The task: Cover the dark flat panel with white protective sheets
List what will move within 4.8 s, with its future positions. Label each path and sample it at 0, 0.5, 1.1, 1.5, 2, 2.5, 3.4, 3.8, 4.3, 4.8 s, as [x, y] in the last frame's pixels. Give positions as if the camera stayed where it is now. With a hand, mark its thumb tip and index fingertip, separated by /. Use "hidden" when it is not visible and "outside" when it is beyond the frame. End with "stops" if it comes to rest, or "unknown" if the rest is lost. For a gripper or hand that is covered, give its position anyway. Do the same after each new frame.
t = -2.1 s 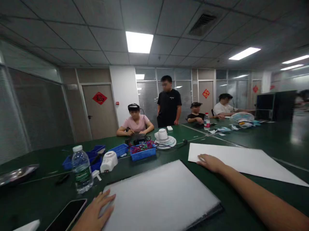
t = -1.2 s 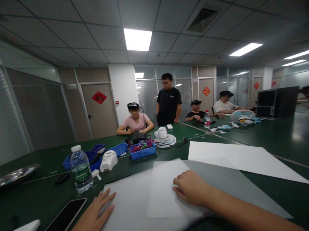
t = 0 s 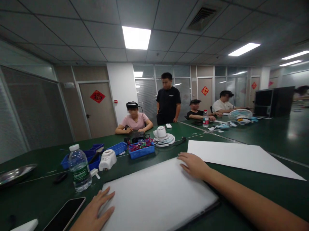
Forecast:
dark flat panel: [159, 198] [159, 198] hidden hidden hidden hidden [158, 199] [153, 194] [152, 184] [211, 165]
opaque white sheet: [240, 157] [249, 170] [189, 188] [165, 189] [157, 192] [154, 194] [151, 190] [145, 186] [147, 172] hidden
translucent white film sheet: [155, 193] [221, 158] stops
left hand: [112, 206]/[113, 193] [110, 208]/[113, 193] [111, 206]/[114, 192] [112, 205]/[114, 191] [110, 207]/[112, 191] [109, 207]/[112, 192] [99, 201]/[109, 190] [102, 208]/[112, 189] [108, 204]/[110, 184] [111, 206]/[111, 186]
right hand: [182, 166]/[178, 160] [191, 158]/[193, 160] [169, 192]/[169, 188] [168, 199]/[160, 186] [168, 218]/[158, 199] outside/[152, 206] [171, 224]/[164, 216] [175, 197]/[166, 192] [174, 169]/[171, 166] [214, 145]/[215, 140]

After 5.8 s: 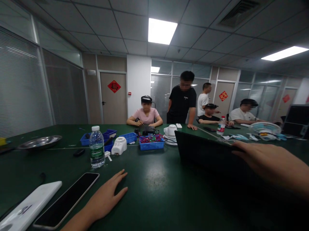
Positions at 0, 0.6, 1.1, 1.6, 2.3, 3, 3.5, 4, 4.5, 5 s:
dark flat panel: [229, 171] [164, 201] [158, 193] [154, 192] [154, 192] hidden hidden hidden hidden hidden
opaque white sheet: hidden [254, 171] [249, 169] [245, 188] [168, 181] [168, 185] [168, 185] [168, 185] [168, 185] hidden
translucent white film sheet: hidden hidden hidden [257, 168] [257, 168] [257, 173] [259, 185] [201, 183] [166, 188] [161, 187]
left hand: [126, 187]/[126, 174] [121, 177]/[126, 173] [128, 185]/[123, 185] [131, 190]/[127, 174] [127, 182]/[126, 172] [123, 191]/[125, 176] [125, 187]/[125, 175] [123, 188]/[124, 175] [125, 185]/[123, 174] [124, 183]/[124, 175]
right hand: [239, 155]/[234, 151] outside/[172, 229] [208, 163]/[209, 160] [195, 177]/[196, 180] [188, 187]/[192, 187] [207, 166]/[207, 157] [206, 167]/[206, 168] [189, 194]/[184, 190] [187, 190]/[185, 188] [211, 165]/[211, 161]

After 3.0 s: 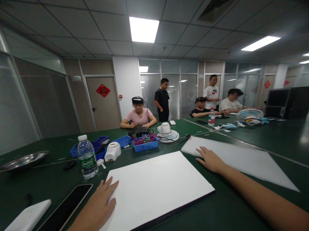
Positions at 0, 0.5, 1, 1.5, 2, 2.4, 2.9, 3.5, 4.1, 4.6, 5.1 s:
translucent white film sheet: [239, 159] [240, 170] [188, 177] [157, 187] [154, 187] [154, 187] hidden hidden hidden hidden hidden
translucent white film sheet: hidden hidden [238, 158] [238, 158] [239, 159] [240, 174] [167, 181] [153, 187] stops
translucent white film sheet: hidden hidden hidden hidden hidden [239, 156] [239, 156] [239, 156] [245, 171] [249, 173] [225, 170]
left hand: [115, 199]/[117, 182] [116, 194]/[116, 182] [114, 195]/[116, 182] [116, 192]/[115, 181] [115, 191]/[116, 182] [116, 192]/[117, 182] [116, 189]/[117, 180] [113, 194]/[116, 181] [112, 194]/[117, 183] [116, 194]/[118, 182] [116, 194]/[117, 182]
right hand: [197, 159]/[197, 150] [195, 160]/[196, 161] [177, 190]/[174, 186] [176, 187]/[175, 184] [201, 157]/[201, 153] [195, 162]/[195, 163] [181, 179]/[182, 180] [187, 168]/[183, 159] [200, 160]/[203, 160] [199, 161]/[201, 160] [194, 161]/[187, 153]

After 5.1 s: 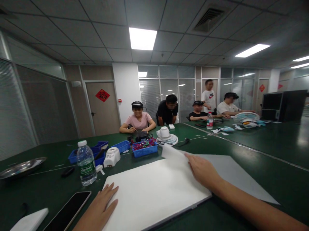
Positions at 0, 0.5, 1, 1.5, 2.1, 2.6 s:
translucent white film sheet: [217, 172] [188, 165] [175, 176] [163, 185] [152, 191] [152, 189]
right hand: [192, 165]/[185, 157] [187, 164]/[181, 155] [178, 189]/[170, 177] [187, 170]/[189, 161] [181, 176]/[183, 168] [180, 180]/[184, 167]

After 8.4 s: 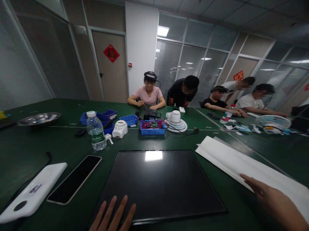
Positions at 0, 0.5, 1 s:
translucent white film sheet: [251, 169] [169, 182] [164, 180]
right hand: [253, 189]/[241, 177] [184, 213]/[172, 204] [211, 184]/[207, 170]

